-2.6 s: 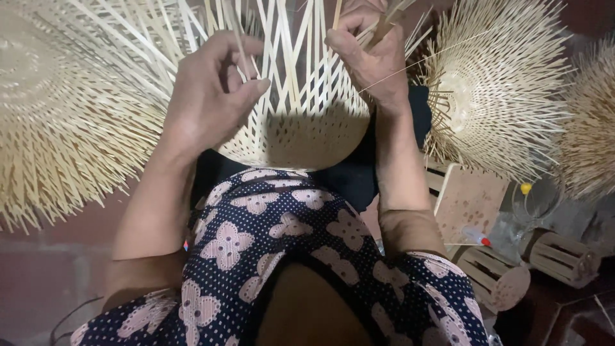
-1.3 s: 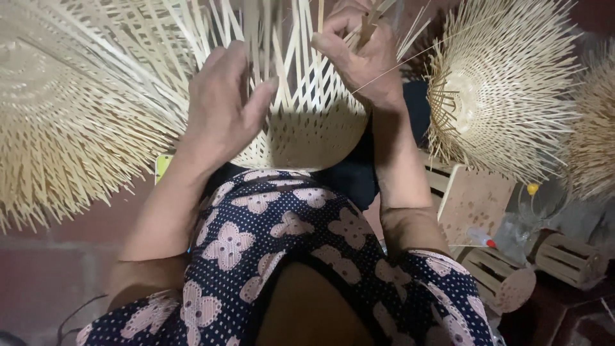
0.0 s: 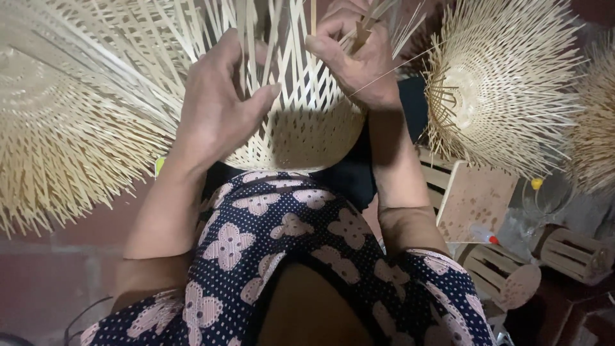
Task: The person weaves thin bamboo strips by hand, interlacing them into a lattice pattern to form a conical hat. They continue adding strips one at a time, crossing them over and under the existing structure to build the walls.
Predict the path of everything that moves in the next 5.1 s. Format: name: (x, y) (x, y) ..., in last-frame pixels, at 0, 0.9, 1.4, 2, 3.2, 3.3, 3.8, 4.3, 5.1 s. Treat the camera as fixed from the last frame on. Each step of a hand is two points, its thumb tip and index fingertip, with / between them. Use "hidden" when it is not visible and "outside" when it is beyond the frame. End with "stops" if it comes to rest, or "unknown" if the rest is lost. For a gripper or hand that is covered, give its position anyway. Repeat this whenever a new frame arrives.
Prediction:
partly woven bamboo hat: (291, 102) (313, 96) (316, 93) (311, 94) (307, 97) stops
left hand: (281, 90)/(264, 62) (309, 53)/(318, 51) (339, 71)/(335, 54) (325, 80)/(330, 82) (329, 92)/(322, 81) (328, 92)/(321, 82) (315, 78)/(305, 68) (313, 76)/(314, 78) (308, 84)/(308, 83)
right hand: (312, 42)/(320, 52) outside/(349, 9) (347, 15)/(346, 27) (325, 62)/(344, 36) (329, 65)/(341, 58) (323, 63)/(330, 42) (320, 79)/(329, 66) (324, 44)/(341, 40) (334, 43)/(341, 45)

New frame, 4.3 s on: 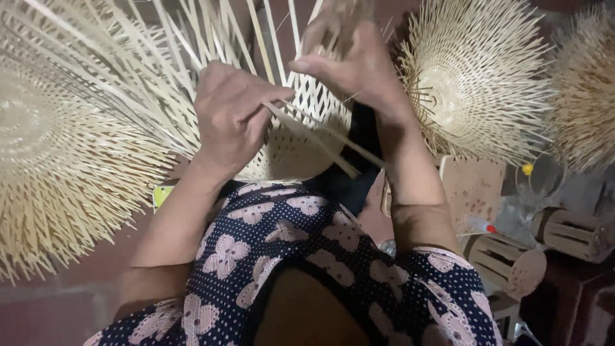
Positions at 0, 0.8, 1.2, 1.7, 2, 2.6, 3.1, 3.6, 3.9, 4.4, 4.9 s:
left hand: (287, 94)/(289, 96) (283, 102)/(284, 101) (291, 103)/(289, 98) (288, 100)/(297, 106) (288, 97)/(284, 91) (281, 99)/(275, 105) (283, 120)/(290, 116) (276, 95)/(269, 105) (270, 105)/(271, 99) (249, 81)/(241, 57) (254, 63)/(256, 31)
right hand: (296, 64)/(313, 58) (306, 61)/(313, 63) (280, 71)/(280, 50) (295, 95)/(297, 75) (300, 91)/(304, 83) (296, 55)/(308, 59) (285, 86)/(291, 64) (293, 62)/(291, 47) (291, 62)/(296, 62) (341, 43)/(337, 51) (338, 37)/(337, 49)

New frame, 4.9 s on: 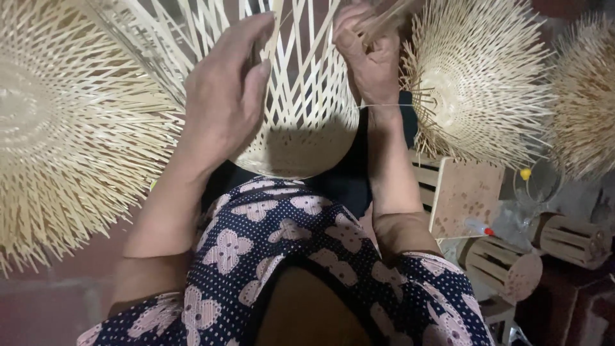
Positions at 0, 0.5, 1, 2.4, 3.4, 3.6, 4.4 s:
partly woven bamboo hat: (290, 108) (283, 114) (277, 113) (283, 113) (288, 114) (287, 113) (283, 113)
left hand: (259, 57)/(263, 25) (243, 81)/(237, 33) (251, 84)/(251, 73) (276, 85)/(263, 67) (301, 112)/(298, 102) (296, 106)/(294, 103) (282, 89)/(275, 89)
right hand: (343, 35)/(341, 48) (335, 43)/(339, 59) (331, 42)/(333, 55) (320, 47)/(320, 52) (299, 68)/(298, 44) (307, 66)/(317, 61) (307, 40)/(307, 35)

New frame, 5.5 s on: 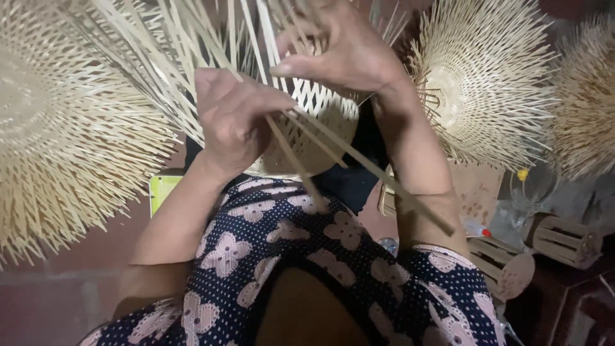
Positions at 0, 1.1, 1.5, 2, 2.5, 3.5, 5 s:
partly woven bamboo hat: (284, 111) (282, 110) (283, 110) (299, 95) (296, 105) (287, 108) (277, 108)
left hand: (288, 107)/(289, 98) (294, 108)/(290, 103) (277, 90)/(263, 89) (296, 48)/(284, 51) (312, 90)/(307, 69) (306, 94)/(307, 94) (251, 83)/(234, 62)
right hand: (279, 72)/(276, 7) (277, 69)/(303, 49) (282, 76)/(286, 54) (370, 14)/(376, 18) (344, 30)/(339, 34) (313, 50)/(325, 22) (312, 47)/(323, 41)

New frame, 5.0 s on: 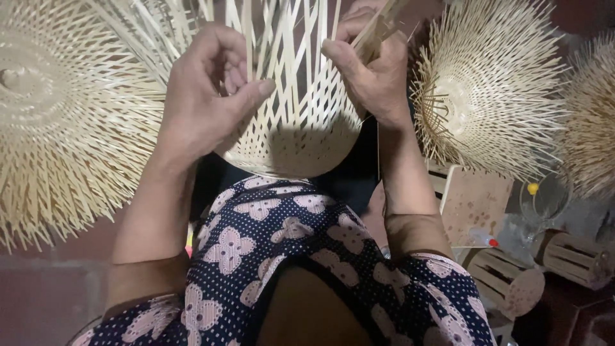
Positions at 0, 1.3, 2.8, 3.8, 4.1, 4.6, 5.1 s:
left hand: (264, 81)/(249, 60) (294, 97)/(289, 89) (297, 93)/(291, 89) (286, 67)/(283, 76) (302, 88)/(301, 89) (322, 103)/(302, 108) (290, 95)/(280, 97)
right hand: (325, 48)/(335, 44) (320, 51)/(326, 49) (316, 99)/(323, 82) (307, 55)/(323, 54) (327, 41)/(327, 43) (315, 76)/(317, 58) (311, 81)/(310, 64)

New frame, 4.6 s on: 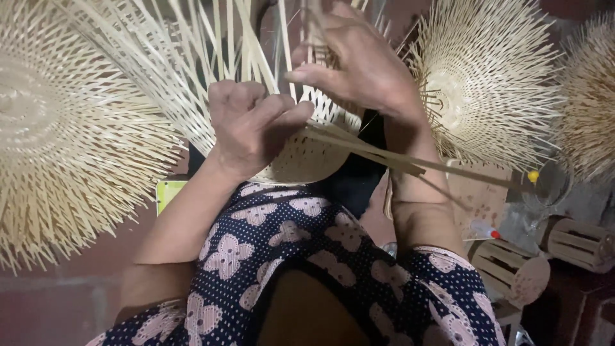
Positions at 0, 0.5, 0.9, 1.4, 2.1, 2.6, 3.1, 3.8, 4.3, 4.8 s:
left hand: (308, 106)/(288, 112) (275, 100)/(266, 103) (272, 95)/(273, 86) (301, 120)/(297, 115) (308, 126)/(294, 116) (285, 105)/(268, 102) (279, 106)/(277, 100) (278, 102)/(273, 101) (280, 105)/(275, 106) (284, 105)/(280, 107)
right hand: (298, 80)/(300, 62) (296, 85)/(294, 68) (309, 46)/(317, 55) (304, 65)/(310, 50) (287, 102)/(303, 81) (304, 109)/(297, 90) (315, 113)/(301, 94) (298, 66)/(311, 13) (305, 67)/(305, 43) (297, 84)/(301, 76)

